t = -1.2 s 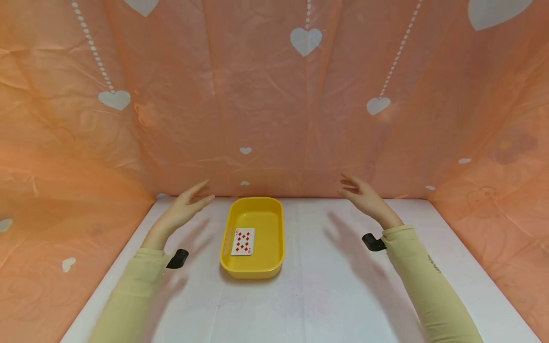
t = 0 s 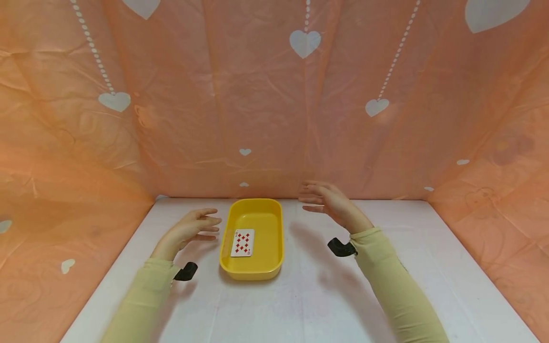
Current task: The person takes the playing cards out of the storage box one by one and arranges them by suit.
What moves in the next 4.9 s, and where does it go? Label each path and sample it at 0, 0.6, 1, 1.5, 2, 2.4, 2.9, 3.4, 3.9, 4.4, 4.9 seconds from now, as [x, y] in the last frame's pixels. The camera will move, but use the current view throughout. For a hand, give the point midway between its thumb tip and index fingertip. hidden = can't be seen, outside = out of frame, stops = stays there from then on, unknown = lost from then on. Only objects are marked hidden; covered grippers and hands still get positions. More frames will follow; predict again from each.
ten of diamonds playing card: [243, 243] [243, 243] [243, 243] [243, 243] [240, 244] [239, 244] [240, 244] [247, 238] [253, 222] [288, 205] [301, 214]
left hand: [215, 215] [223, 230] stops
right hand: [301, 185] [259, 209] [249, 224] [248, 229] [246, 232] [241, 238] [241, 241] [250, 232] [256, 218] [292, 202] [305, 210]

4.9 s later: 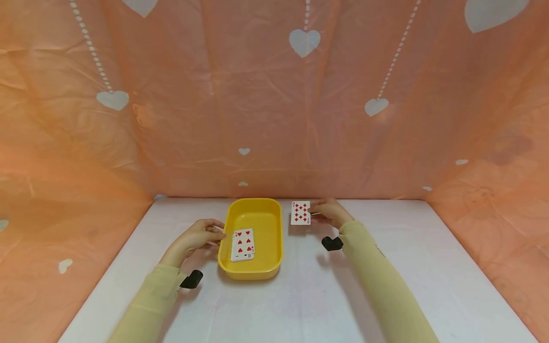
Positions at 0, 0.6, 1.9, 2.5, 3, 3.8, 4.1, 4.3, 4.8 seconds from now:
right hand: [304, 209] [301, 217] [308, 214] [278, 193] [254, 208] [247, 229] [246, 231] [244, 231] [241, 238]

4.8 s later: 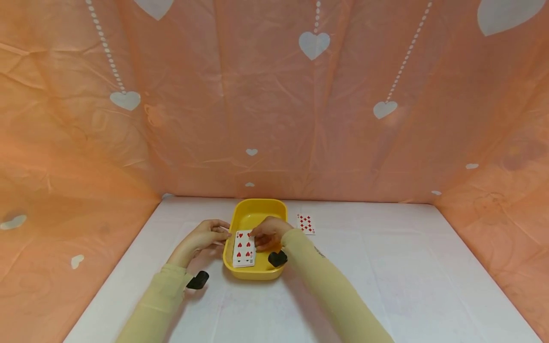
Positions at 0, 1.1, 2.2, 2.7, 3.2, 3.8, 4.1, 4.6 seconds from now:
six of hearts playing card: [244, 246] [246, 244] [283, 208] [311, 205] [327, 213] [330, 224] stops
right hand: [247, 238] [248, 236] [285, 199] [315, 198] [331, 208] [334, 215] stops

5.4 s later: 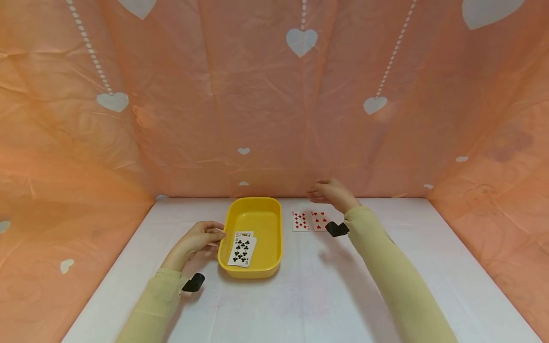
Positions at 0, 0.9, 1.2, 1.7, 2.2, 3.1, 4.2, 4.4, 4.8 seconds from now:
ten of clubs playing card: [243, 252] [243, 252] [243, 252] [243, 252] [240, 255] [246, 255] [242, 242] [249, 233] [270, 215]
right hand: [308, 186] [247, 210] [242, 221] [243, 229] [241, 238] [244, 247] [245, 232] [250, 221] [270, 205]

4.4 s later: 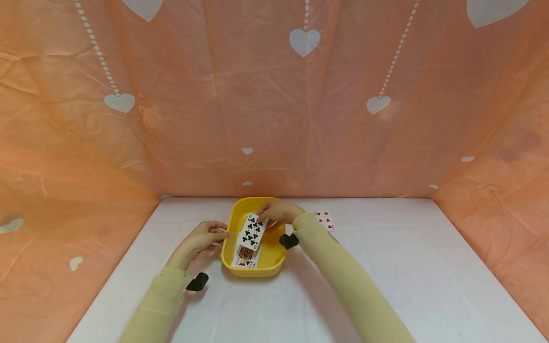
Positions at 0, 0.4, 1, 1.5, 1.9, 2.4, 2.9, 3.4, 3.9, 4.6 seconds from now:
ten of clubs playing card: [252, 232] [273, 215] [325, 205] [348, 213] [349, 218] stops
right hand: [253, 221] [273, 205] [324, 197] [347, 206] [348, 212] [350, 213] [351, 213] [353, 207] [315, 189] unknown

